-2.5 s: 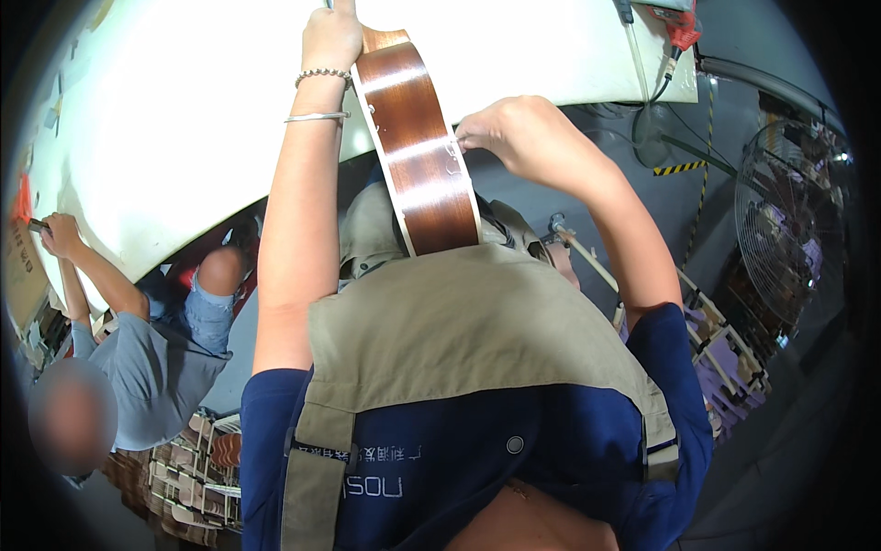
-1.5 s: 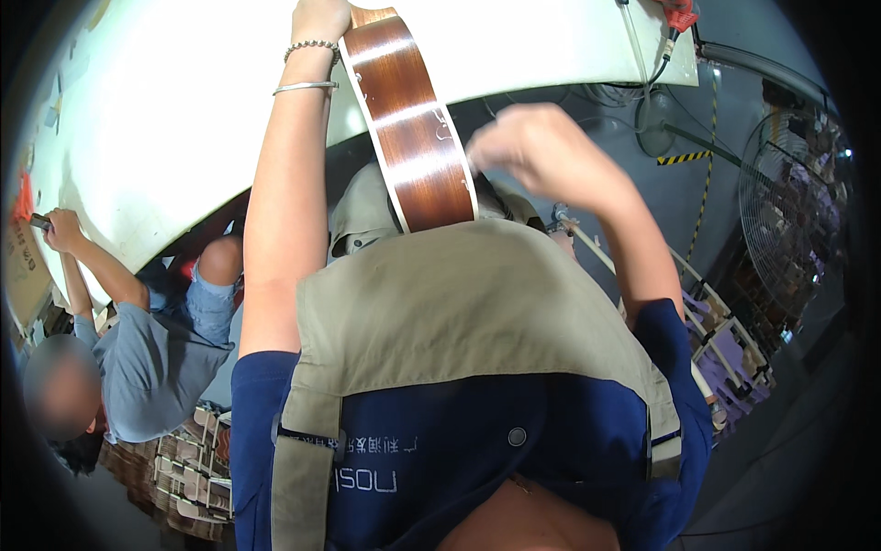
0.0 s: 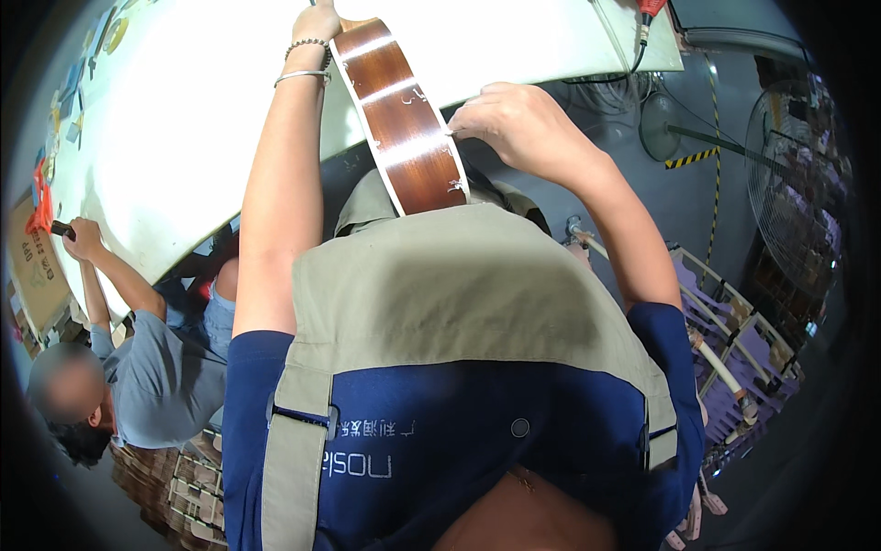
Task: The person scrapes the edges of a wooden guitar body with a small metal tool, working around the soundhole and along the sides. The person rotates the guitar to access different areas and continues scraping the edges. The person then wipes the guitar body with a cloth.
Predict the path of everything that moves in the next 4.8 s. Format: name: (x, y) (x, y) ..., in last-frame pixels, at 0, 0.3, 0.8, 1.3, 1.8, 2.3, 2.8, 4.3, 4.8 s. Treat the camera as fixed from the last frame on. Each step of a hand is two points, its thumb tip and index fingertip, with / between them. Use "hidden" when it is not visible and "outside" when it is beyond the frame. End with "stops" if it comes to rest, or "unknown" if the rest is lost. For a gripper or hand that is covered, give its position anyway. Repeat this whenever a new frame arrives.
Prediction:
brown wooden ukulele: (399, 116) (393, 108) (447, 152) (404, 177) (392, 192) (387, 187) (384, 149) (354, 32) (353, 39)
small metal scraper blade: (452, 131) (472, 186) (463, 183) (455, 179) (391, 100) (424, 205) (408, 132) outside (353, 61)
left hand: outside/(318, 14) outside/(328, 9) (316, 116)/(309, 127) (356, 179)/(370, 172) (385, 139)/(406, 133) (374, 141)/(402, 138) (338, 181)/(372, 190) (325, 102)/(313, 85) (323, 97)/(313, 78)
right hand: (481, 137)/(460, 136) (496, 198)/(482, 190) (538, 185)/(533, 164) (435, 180)/(446, 174) (393, 109)/(400, 126) (446, 209)/(436, 204) (394, 137)/(417, 118) outside (388, 75)/(370, 68)

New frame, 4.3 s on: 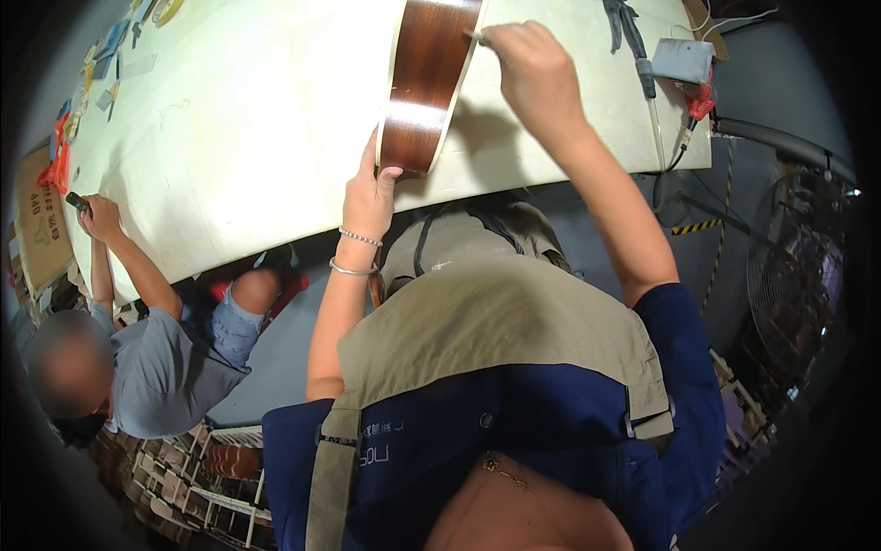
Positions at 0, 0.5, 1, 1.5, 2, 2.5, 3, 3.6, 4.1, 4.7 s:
brown wooden ukulele: (425, 85) (423, 94) (420, 64) (317, 46) (340, 71) (345, 74) (327, 91) (371, 295) (450, 422) (456, 424)
small metal scraper blade: (476, 36) (442, 147) (571, 112) (588, 91) stops
black air blow gun: (626, 30) (626, 30) (626, 30) (626, 30) (626, 30) (626, 30) (611, 7) (623, 88) (505, 314) (522, 365)
left hand: (395, 164)/(377, 132) (395, 160)/(379, 126) (389, 104)/(401, 125) (343, 154)/(264, 130) (353, 166)/(297, 136) (383, 217)/(375, 210) (309, 220)/(337, 223) (326, 444)/(318, 417) (424, 440)/(425, 429) (434, 441)/(436, 443)
right hand: (502, 52)/(485, 41) (462, 155)/(448, 146) (547, 121)/(572, 99) (503, 116)/(506, 102) (500, 145)/(507, 123) (693, 75)/(687, 88) (608, 49)/(624, 21) (640, 104)/(589, 109) (516, 320)/(528, 277) (534, 357)/(555, 334)

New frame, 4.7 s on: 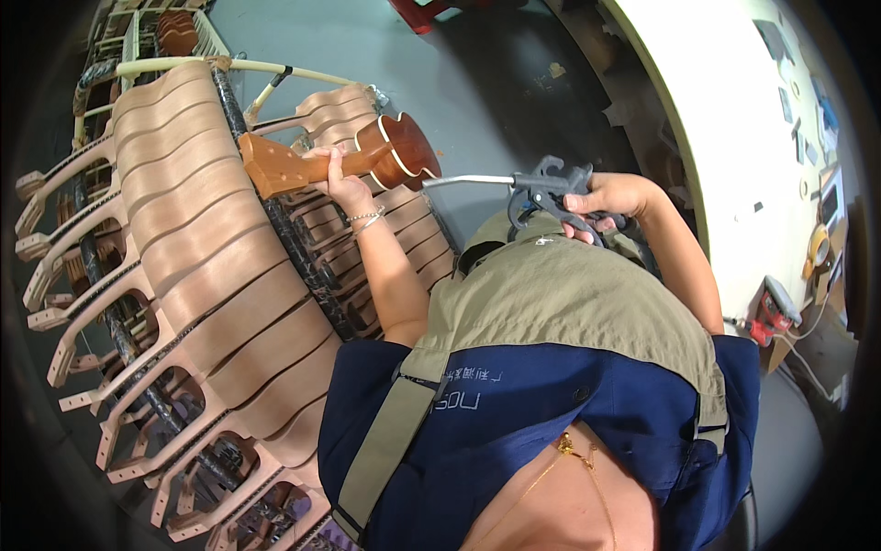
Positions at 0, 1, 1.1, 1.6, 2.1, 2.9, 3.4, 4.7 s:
brown wooden ukulele: (385, 154) (492, 135) (512, 137) (780, 110) (742, 82) (737, 57) (734, 57) (736, 69)
black air blow gun: (551, 187) (673, 192) (731, 207) (770, 244) stops
left hand: (329, 151)/(325, 154) (273, 123)/(310, 106) (234, 115)/(267, 108) outside unknown
right hand: (560, 203)/(574, 232) (671, 207)/(665, 212) (728, 211)/(715, 220) (760, 183)/(737, 167) (774, 157)/(751, 132) (796, 154)/(776, 118) (803, 157)/(779, 118) (779, 174)/(761, 144)

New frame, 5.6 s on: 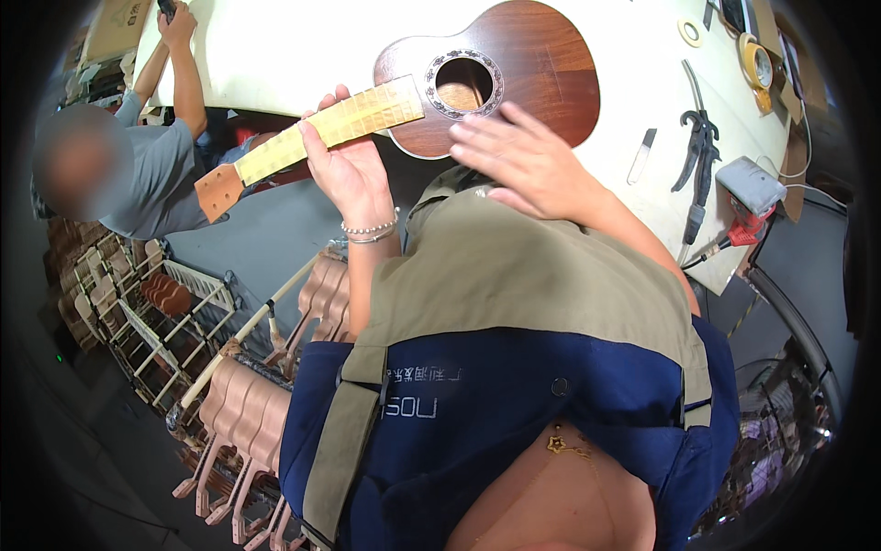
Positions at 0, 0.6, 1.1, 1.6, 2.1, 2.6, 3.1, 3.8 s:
brown wooden ukulele: (464, 85) (481, 97) outside outside outside stops
left hand: (298, 124)/(314, 110) (299, 129)/(319, 117) (256, 81)/(271, 60) (254, 16)/(281, 4) (457, 240)/(473, 252) (465, 286)/(489, 278) (409, 309)/(419, 306) (316, 351)/(320, 355)
right hand: (488, 193)/(459, 149) (465, 205)/(435, 163) (588, 164)/(595, 163) (588, 242)/(590, 252) (568, 178)/(565, 192) (510, 187)/(538, 197) (459, 268)/(465, 261) (521, 280)/(532, 276)

